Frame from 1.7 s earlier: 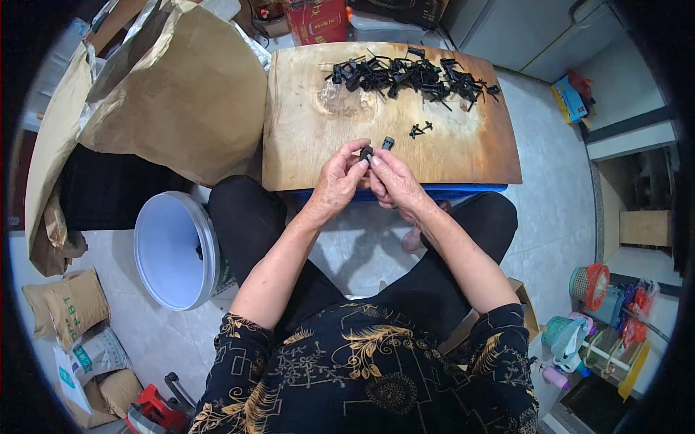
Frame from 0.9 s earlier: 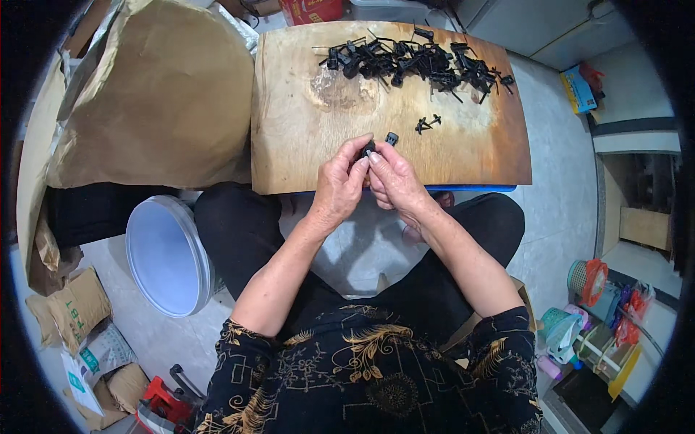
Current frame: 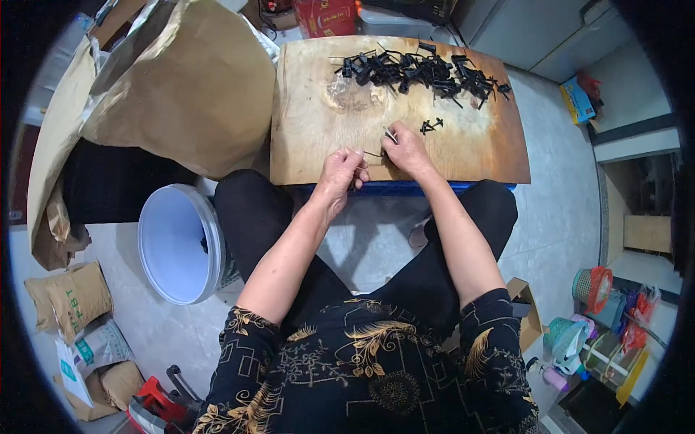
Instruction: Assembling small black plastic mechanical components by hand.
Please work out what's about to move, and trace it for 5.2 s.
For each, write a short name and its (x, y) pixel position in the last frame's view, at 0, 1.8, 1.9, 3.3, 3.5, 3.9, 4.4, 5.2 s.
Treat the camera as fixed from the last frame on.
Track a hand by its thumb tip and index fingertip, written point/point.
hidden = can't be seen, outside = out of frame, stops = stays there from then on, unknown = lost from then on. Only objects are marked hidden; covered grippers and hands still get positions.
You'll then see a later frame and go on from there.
small metal blade tool: (390, 136) (375, 151) (375, 151) (384, 155) (379, 159) (375, 157) (373, 123) (394, 96)
small black plastic part: (383, 153) (370, 150) (370, 151) (376, 158) (371, 156) (367, 151) (330, 134) hidden
left hand: (360, 151)/(362, 156) (372, 157)/(374, 141) (371, 156)/(374, 141) (380, 168)/(378, 149) (379, 165)/(375, 152) (375, 161)/(369, 148) (335, 143)/(327, 130) (197, 203)/(183, 184)
right hand: (382, 137)/(390, 133) (376, 148)/(368, 146) (375, 149)/(367, 146) (384, 158)/(380, 167) (382, 159)/(378, 171) (377, 160)/(376, 166) (372, 121)/(375, 124) (393, 97)/(398, 109)

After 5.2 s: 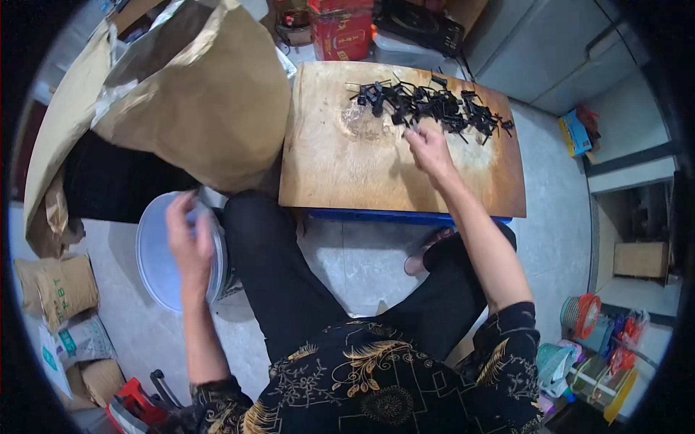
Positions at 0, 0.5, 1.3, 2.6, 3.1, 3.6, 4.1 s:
small metal blade tool: (407, 128) (392, 202) (398, 187) (383, 185) (404, 186) (407, 200) (403, 187)
small black plastic part: (412, 120) (390, 199) (373, 182) (377, 186) (372, 174) (391, 208) (385, 196)
left hand: (205, 216)/(193, 195) (378, 208)/(398, 172) (380, 195)/(375, 163) (381, 196)/(377, 177) (376, 178)/(378, 159) (394, 208)/(408, 196) (393, 208)/(400, 188)
right hand: (407, 130)/(410, 141) (390, 203)/(391, 219) (401, 186)/(388, 199) (384, 187)/(382, 195) (396, 190)/(388, 190) (395, 206)/(384, 193) (392, 196)/(390, 196)

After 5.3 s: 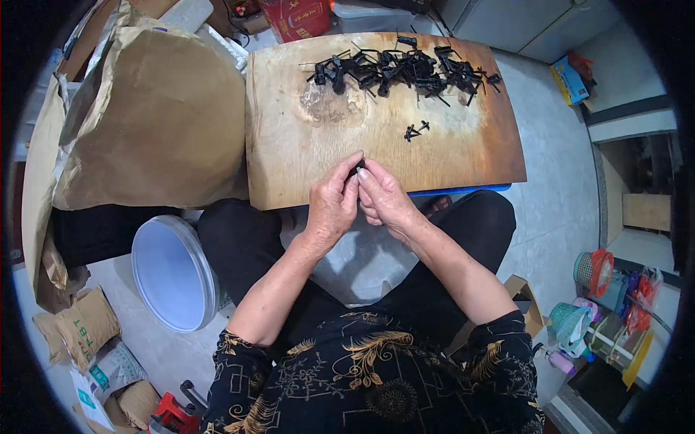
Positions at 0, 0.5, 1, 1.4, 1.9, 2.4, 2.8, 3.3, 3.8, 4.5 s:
small metal blade tool: (359, 170) hidden hidden hidden (402, 110) (371, 173) (377, 169) (368, 180) (358, 172) (380, 164)
small black plastic part: (359, 165) (338, 152) (342, 179) (338, 193) (344, 186) (335, 197) hidden hidden hidden (329, 193)
small black plastic part: hidden hidden hidden (417, 88) (387, 98) (352, 150) (354, 163) (361, 176) (352, 173) (338, 161)
left hand: (355, 177)/(359, 155) (341, 159)/(342, 140) (337, 154)/(339, 160) (339, 169)/(342, 170) (350, 149)/(352, 141) (349, 166)/(350, 142) (365, 178)/(355, 155) (373, 188)/(362, 175) (360, 180)/(351, 167) (335, 163)/(338, 140)
right hand: (363, 171)/(351, 170) (397, 113)/(413, 106) (418, 95)/(428, 95) (414, 101)/(423, 98) (399, 116)/(400, 115) (366, 181)/(365, 180) (378, 174)/(372, 176) (369, 183)/(368, 193) (360, 175)/(360, 182) (372, 168)/(365, 171)

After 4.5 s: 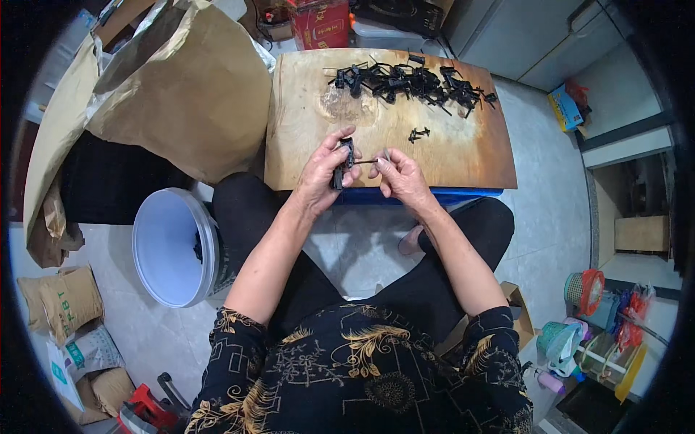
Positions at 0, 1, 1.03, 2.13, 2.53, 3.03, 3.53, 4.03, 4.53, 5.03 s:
small metal blade tool: (386, 155) (389, 153) (388, 154) (371, 153) (360, 153) (367, 148) (374, 142) (381, 136) (382, 149) (368, 155)
small black plastic part: (338, 178) hidden hidden hidden hidden hidden (183, 272) hidden hidden hidden
small black plastic part: (347, 152) (373, 170) (373, 170) (368, 153) (358, 155) (252, 148) (182, 257) hidden hidden hidden
small black plastic part: hidden hidden hidden hidden hidden hidden (426, 98) (364, 123) (351, 139) (359, 155)
left hand: (347, 148)/(351, 131) (375, 177)/(382, 162) (376, 180)/(383, 162) (367, 161)/(368, 143) (355, 160)/(358, 139) (249, 153)/(247, 129) (161, 252)/(154, 239) (356, 130)/(358, 125) (363, 146)/(355, 132) (373, 165)/(362, 149)
right hand: (378, 158)/(371, 162) (378, 161)/(374, 165) (378, 161)/(375, 166) (374, 152)/(364, 151) (363, 150)/(353, 149) (389, 111)/(399, 106) (425, 109)/(430, 110) (381, 139)/(381, 145) (381, 154)/(377, 152) (373, 157)/(370, 163)

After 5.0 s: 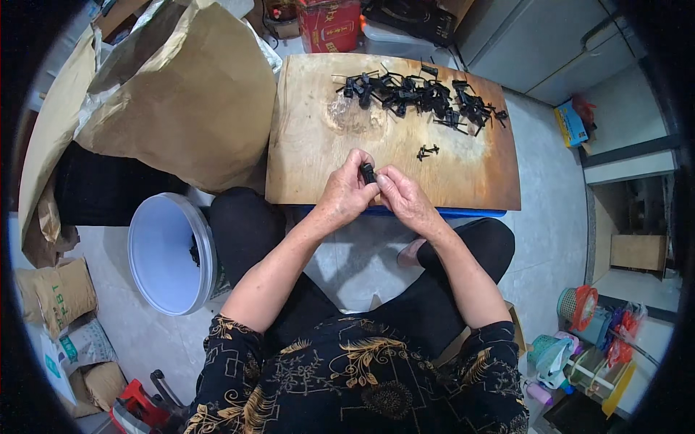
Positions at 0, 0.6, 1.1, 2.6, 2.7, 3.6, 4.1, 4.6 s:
small black plastic part: (367, 173) (367, 173) (362, 160) (378, 165) (379, 165) (375, 160) (362, 150) (357, 178)
left hand: (380, 185)/(370, 167) (371, 182)/(366, 165) (377, 171)/(369, 151) (376, 175)/(382, 157) (376, 175)/(382, 157) (372, 173)/(377, 152) (363, 160)/(367, 141) (360, 151)/(361, 156)
right hand: (381, 178)/(377, 182) (375, 174)/(378, 186) (389, 172)/(382, 171) (391, 170)/(377, 169) (390, 170)/(376, 169) (383, 164)/(370, 161) (387, 156)/(385, 148) (460, 132)/(463, 130)

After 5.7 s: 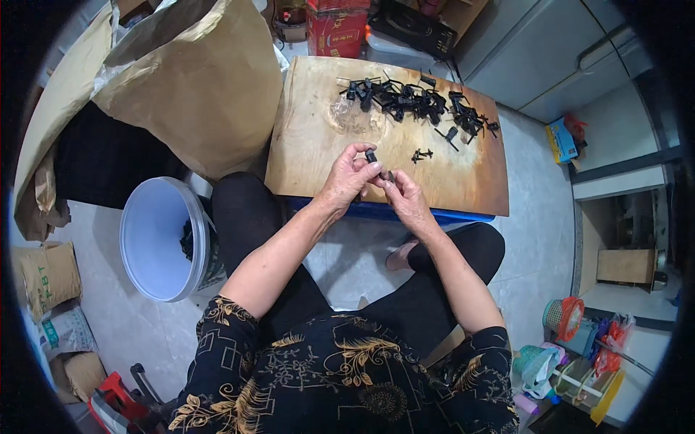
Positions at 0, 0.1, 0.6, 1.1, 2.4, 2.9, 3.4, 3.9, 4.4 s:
small metal blade tool: (391, 177) (392, 173) (385, 173) (383, 173) (402, 164) (404, 166) (390, 166) (386, 166) (380, 165)
small black plastic part: (370, 156) (374, 159) (375, 170) (376, 172) (370, 163) (390, 174) (382, 162) (383, 161) (378, 162)
left hand: (381, 165)/(374, 150) (383, 168)/(377, 150) (382, 181)/(378, 165) (381, 181)/(378, 165) (371, 162)/(378, 150) (389, 179)/(396, 164) (381, 171)/(384, 154) (380, 172)/(385, 155) (375, 170)/(382, 153)
right hand: (385, 181)/(383, 180) (389, 177)/(387, 176) (388, 175)/(382, 181) (385, 177)/(382, 187) (389, 168)/(385, 168) (390, 172)/(383, 172) (395, 165)/(380, 166) (389, 166)/(380, 166) (383, 163)/(374, 164)

